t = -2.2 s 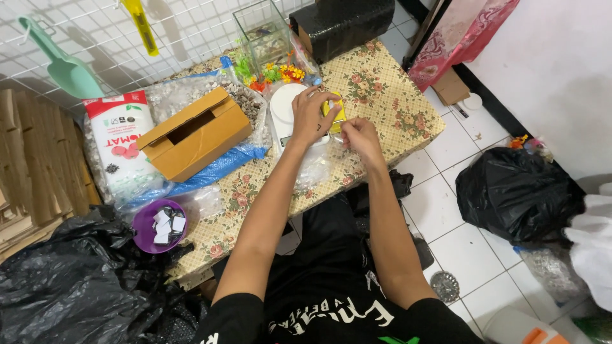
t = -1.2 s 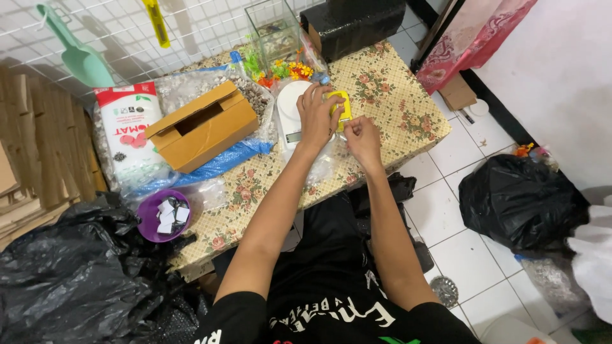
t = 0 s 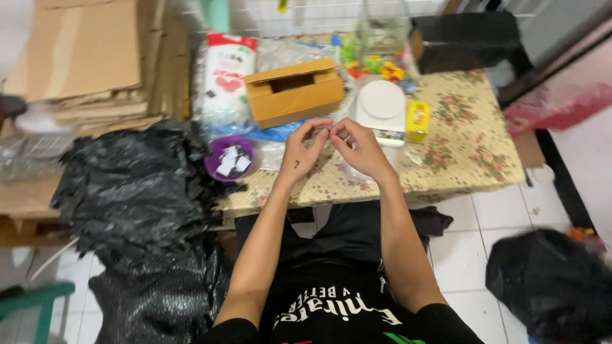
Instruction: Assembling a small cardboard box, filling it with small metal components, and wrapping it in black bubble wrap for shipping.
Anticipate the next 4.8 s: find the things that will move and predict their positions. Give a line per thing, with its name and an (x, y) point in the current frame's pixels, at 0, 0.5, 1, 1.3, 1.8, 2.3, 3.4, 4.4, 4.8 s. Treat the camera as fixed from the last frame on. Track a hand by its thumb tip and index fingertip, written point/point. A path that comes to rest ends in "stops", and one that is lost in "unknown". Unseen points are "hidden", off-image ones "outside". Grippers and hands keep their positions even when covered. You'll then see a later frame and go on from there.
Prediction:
left hand: (328, 131)/(333, 121) (298, 118)/(292, 108) (276, 106)/(279, 109) (262, 103)/(273, 103) (270, 104)/(269, 87) (274, 92)/(275, 90) (273, 91)/(270, 93) (273, 93)/(271, 95) (273, 97)/(273, 94)
right hand: (330, 138)/(329, 136) (300, 129)/(299, 125) (288, 116)/(288, 93) (281, 108)/(282, 90) (309, 84)/(310, 86) (299, 81)/(299, 83) (287, 88)/(296, 89) (289, 98)/(285, 96) (294, 98)/(287, 89)

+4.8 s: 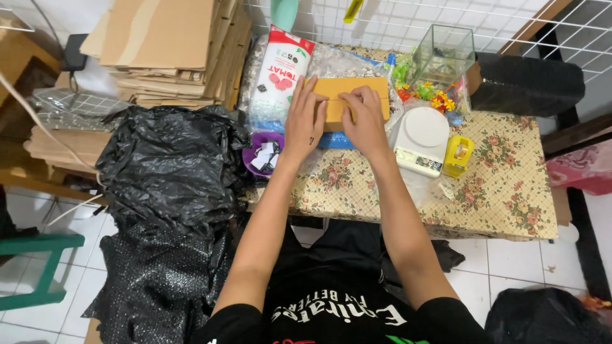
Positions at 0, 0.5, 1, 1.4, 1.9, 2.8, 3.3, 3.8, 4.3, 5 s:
black bubble wrap sheet: (155, 285) (155, 285) (155, 285) (155, 285) (155, 285) (155, 285) (146, 284) (146, 279) (137, 251) (160, 242)
left hand: (326, 103)/(326, 101) (325, 131)/(328, 122) (278, 177)/(286, 168) (155, 274)/(154, 259) (90, 340)/(89, 331) (156, 288)/(152, 286) (123, 307)/(117, 304) (80, 326)/(101, 315) (139, 296)/(130, 292) (67, 306)/(85, 277)
right hand: (345, 108)/(340, 98) (347, 131)/(338, 126) (302, 172)/(289, 173) (207, 236)/(191, 237) (130, 289)/(116, 293) (148, 287)/(131, 281) (136, 292)/(129, 288) (116, 309)/(114, 308) (83, 275)/(104, 244) (83, 280)/(72, 217)

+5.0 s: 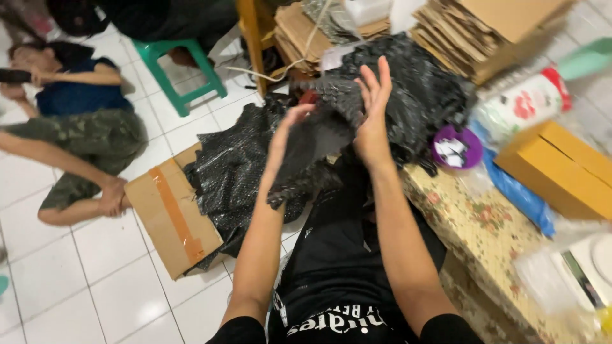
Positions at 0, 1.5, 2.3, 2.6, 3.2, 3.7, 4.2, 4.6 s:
black bubble wrap sheet: (320, 139) (543, 199) (525, 226) (522, 222) (530, 221) (524, 224) (529, 219) outside
left hand: (295, 113)/(314, 108) (579, 159)/outside (603, 176)/outside (601, 164)/(602, 149) outside outside outside outside
right hand: (334, 106)/(382, 62) outside outside outside outside outside outside outside

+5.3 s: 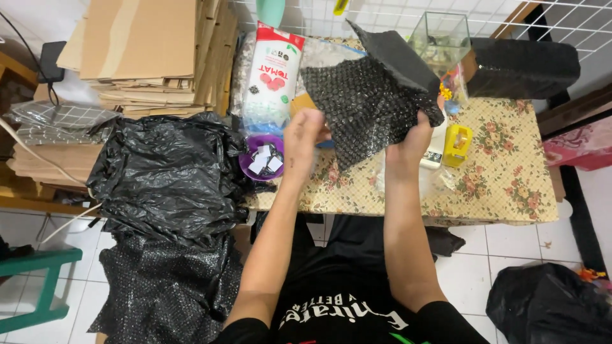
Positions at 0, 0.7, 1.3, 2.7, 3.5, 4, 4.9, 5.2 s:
black bubble wrap sheet: (373, 96) (359, 82) (356, 82) (352, 77) (356, 77) (354, 84) (355, 101) (348, 117)
left hand: (318, 113)/(324, 118) (331, 109)/(326, 113) (328, 111)/(334, 113) (341, 105)/(339, 90) (336, 107)/(338, 111) (312, 102)/(311, 100) (270, 127)/(300, 124) (328, 135)/(304, 84)
right hand: (419, 103)/(418, 93) (335, 122)/(339, 104) (344, 111)/(340, 108) (357, 98)/(351, 94) (349, 109)/(344, 108) (376, 96)/(372, 86) (321, 141)/(317, 139) (328, 200)/(307, 182)

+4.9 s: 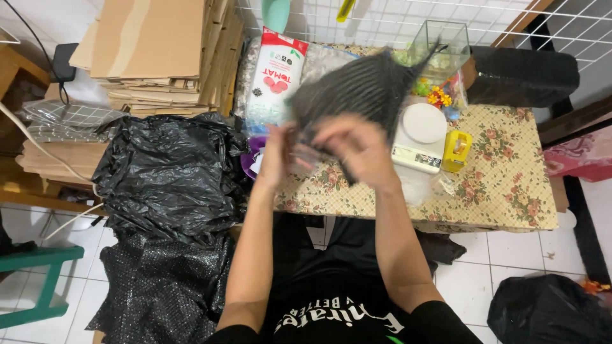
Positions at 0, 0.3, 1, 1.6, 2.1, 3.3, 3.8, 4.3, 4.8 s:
small brown cardboard box: hidden hidden (371, 88) (480, 75) (465, 66) (383, 110) (371, 108) (379, 78) (342, 87)
black bubble wrap sheet: (354, 100) (347, 116) (326, 118) (357, 132) (365, 132) (339, 167) (344, 90) (339, 105) (341, 128)
left hand: (271, 124)/(301, 123) (327, 133)/(305, 84) (312, 131)/(289, 107) (323, 124)/(338, 95) (335, 132)/(349, 86) (335, 105)/(335, 88) (322, 44)/(331, 41) (337, 131)/(340, 118) (343, 158)/(346, 154)
right hand: (320, 138)/(316, 136) (326, 196)/(306, 179) (367, 86)/(376, 91) (509, 92)/(531, 95) (498, 88)/(490, 77) (392, 104)/(400, 95) (390, 102)/(392, 92) (414, 81)/(425, 82) (377, 70)/(385, 77)

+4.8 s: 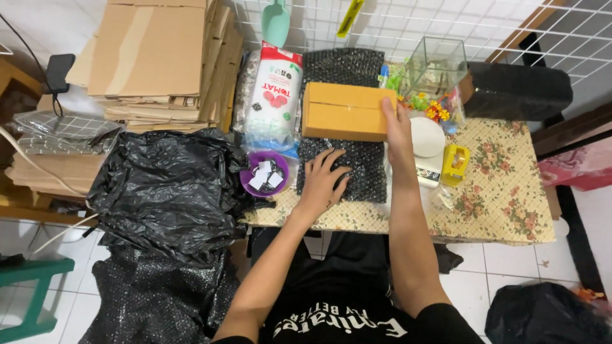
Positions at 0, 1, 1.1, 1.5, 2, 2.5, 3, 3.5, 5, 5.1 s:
small brown cardboard box: (349, 112) (349, 109) (350, 109) (351, 112) (353, 110) (356, 104) (360, 104) (354, 104) stops
black bubble wrap sheet: (344, 145) (345, 144) (343, 145) (345, 147) (352, 147) (364, 124) (358, 121) (355, 123) stops
left hand: (347, 176)/(350, 172) (355, 132)/(359, 102) (355, 133)/(358, 104) (355, 136)/(360, 109) (358, 132)/(359, 112) (342, 129)/(350, 117) (346, 110)/(342, 108) (354, 133)/(336, 104) (363, 114)/(357, 97) (363, 114)/(357, 97)
right hand: (382, 91)/(388, 95) (364, 190)/(366, 169) (364, 199)/(367, 173) (366, 195)/(367, 184) (377, 147)/(376, 142) (364, 141)/(381, 104) (382, 110)/(390, 101) (383, 101)/(387, 91) (367, 80)/(383, 68) (366, 84)/(379, 68)

